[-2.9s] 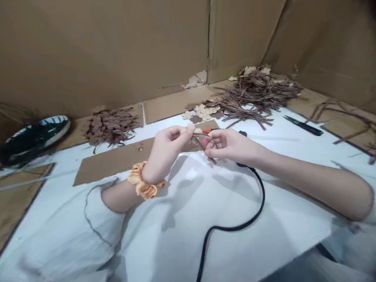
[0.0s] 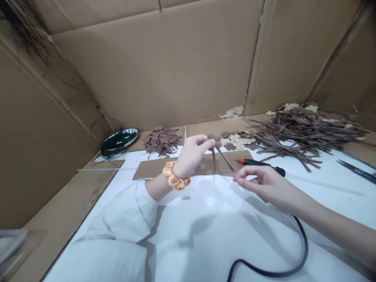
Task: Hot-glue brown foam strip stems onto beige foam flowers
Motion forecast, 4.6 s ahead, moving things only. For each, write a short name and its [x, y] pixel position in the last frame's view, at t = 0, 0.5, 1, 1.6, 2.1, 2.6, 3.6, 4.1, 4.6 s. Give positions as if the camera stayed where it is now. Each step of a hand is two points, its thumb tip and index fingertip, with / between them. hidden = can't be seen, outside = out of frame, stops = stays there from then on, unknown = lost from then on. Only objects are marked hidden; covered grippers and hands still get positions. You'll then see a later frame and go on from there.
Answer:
brown foam flower with strip stem: [214, 143] [157, 127] [156, 133] hidden hidden hidden hidden hidden hidden
black and orange hot glue gun: [263, 166] [265, 168] [266, 169] [273, 147] [285, 143] [285, 147] [268, 166] stops
beige foam flower: hidden hidden hidden hidden hidden [224, 151] [229, 158] stops
left hand: [215, 140]/[214, 148] [162, 125]/[156, 129] [158, 135]/[155, 135] [212, 148]/[210, 147] [223, 140]/[220, 137] [221, 149]/[221, 147] [229, 161]/[225, 158] [230, 162]/[227, 157] [231, 163]/[230, 155]

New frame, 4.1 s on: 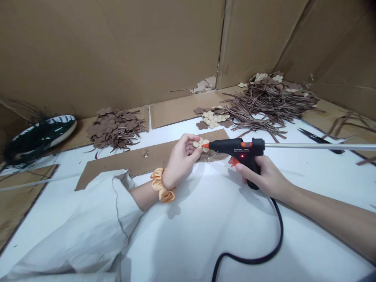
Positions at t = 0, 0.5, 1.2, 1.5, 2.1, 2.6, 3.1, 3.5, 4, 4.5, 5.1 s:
right hand: [234, 166]/[242, 177] [233, 164]/[240, 174] [234, 164]/[240, 173] [235, 163]/[241, 174] [234, 164]/[239, 172] [234, 163]/[243, 173] [235, 163]/[247, 175] stops

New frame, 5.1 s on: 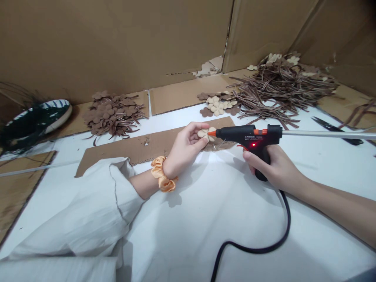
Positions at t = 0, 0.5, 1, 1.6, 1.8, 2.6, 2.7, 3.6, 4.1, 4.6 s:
black and orange hot glue gun: [254, 138] [254, 138] [254, 137] [255, 137] [254, 137] [253, 137] [253, 137] [249, 138] [251, 131] [247, 133]
beige foam flower: [207, 134] [207, 134] [207, 134] [207, 134] [206, 134] [206, 134] [206, 134] [206, 133] [203, 132] [198, 136]
left hand: [211, 139]/[210, 129] [213, 139]/[211, 129] [213, 139]/[211, 129] [211, 139]/[210, 128] [211, 139]/[210, 129] [211, 138]/[209, 129] [210, 138]/[209, 129] [209, 137]/[207, 127] [203, 136]/[203, 124] [194, 140]/[194, 127]
right hand: [241, 153]/[255, 165] [241, 153]/[255, 164] [241, 153]/[255, 165] [241, 153]/[254, 166] [240, 153]/[252, 166] [240, 153]/[252, 166] [240, 153]/[251, 165] [238, 153]/[249, 164] [240, 144]/[249, 151] [241, 145]/[265, 156]

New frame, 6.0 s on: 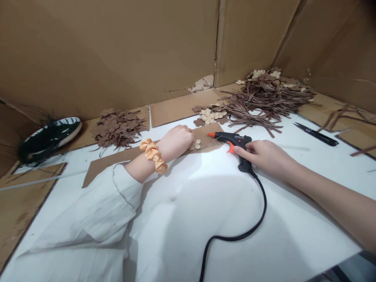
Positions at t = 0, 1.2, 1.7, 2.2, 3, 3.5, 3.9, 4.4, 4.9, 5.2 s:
brown foam strip: hidden hidden hidden hidden hidden [250, 100] [220, 135] [219, 145] [217, 145] [213, 150]
left hand: [190, 141]/[186, 147] [173, 124]/[173, 128] [159, 116]/[159, 122] [161, 112]/[161, 114] [165, 107]/[161, 115] [192, 113]/[192, 110] [215, 135]/[219, 132] [219, 138]/[217, 145] [220, 135]/[220, 154] [223, 136]/[217, 153]
right hand: [232, 149]/[255, 161] [247, 132]/[261, 143] [252, 109]/[251, 113] [251, 105]/[253, 112] [249, 110]/[251, 108] [247, 98]/[248, 105] [217, 141]/[221, 141] [215, 146]/[224, 145] [213, 148]/[220, 146] [209, 150]/[214, 149]

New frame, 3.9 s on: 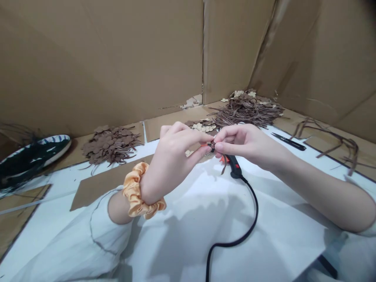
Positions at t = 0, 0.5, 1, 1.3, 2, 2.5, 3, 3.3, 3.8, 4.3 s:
brown foam strip: [213, 146] [213, 155] [211, 155] [208, 159] [205, 156] [205, 154] [205, 153] [205, 154] [203, 152] [209, 159]
left hand: [209, 147]/[212, 144] [213, 148]/[211, 155] [213, 146]/[214, 163] [216, 147]/[212, 162] [207, 137]/[206, 157] [203, 136]/[203, 154] [201, 135]/[201, 154] [199, 135]/[199, 152] [194, 133]/[196, 150] [203, 143]/[204, 160]
right hand: [211, 151]/[215, 151] [210, 155]/[217, 154] [208, 157]/[214, 156] [205, 159]/[209, 159] [206, 162]/[207, 170] [206, 165]/[208, 175] [203, 168]/[208, 174] [204, 169]/[208, 173] [203, 168]/[209, 173] [205, 161]/[204, 156]

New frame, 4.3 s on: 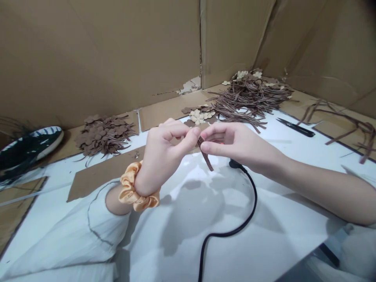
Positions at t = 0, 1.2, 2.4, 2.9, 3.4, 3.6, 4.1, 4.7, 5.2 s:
brown foam strip: [203, 150] [207, 156] [209, 152] [210, 151] [201, 155] [198, 157] [197, 155] [203, 157] [207, 158]
left hand: [195, 131]/[197, 150] [196, 137]/[193, 157] [200, 135]/[202, 151] [201, 134]/[197, 143] [194, 139]/[193, 151] [190, 139]/[188, 151] [190, 137]/[186, 150] [199, 141]/[195, 153] [202, 140]/[199, 154]
right hand: [198, 152]/[197, 145] [198, 160]/[204, 147] [200, 144]/[203, 157] [203, 141]/[206, 155] [201, 155]/[200, 165] [200, 163]/[194, 169] [200, 165]/[197, 172] [202, 156]/[199, 153] [202, 156]/[205, 155]

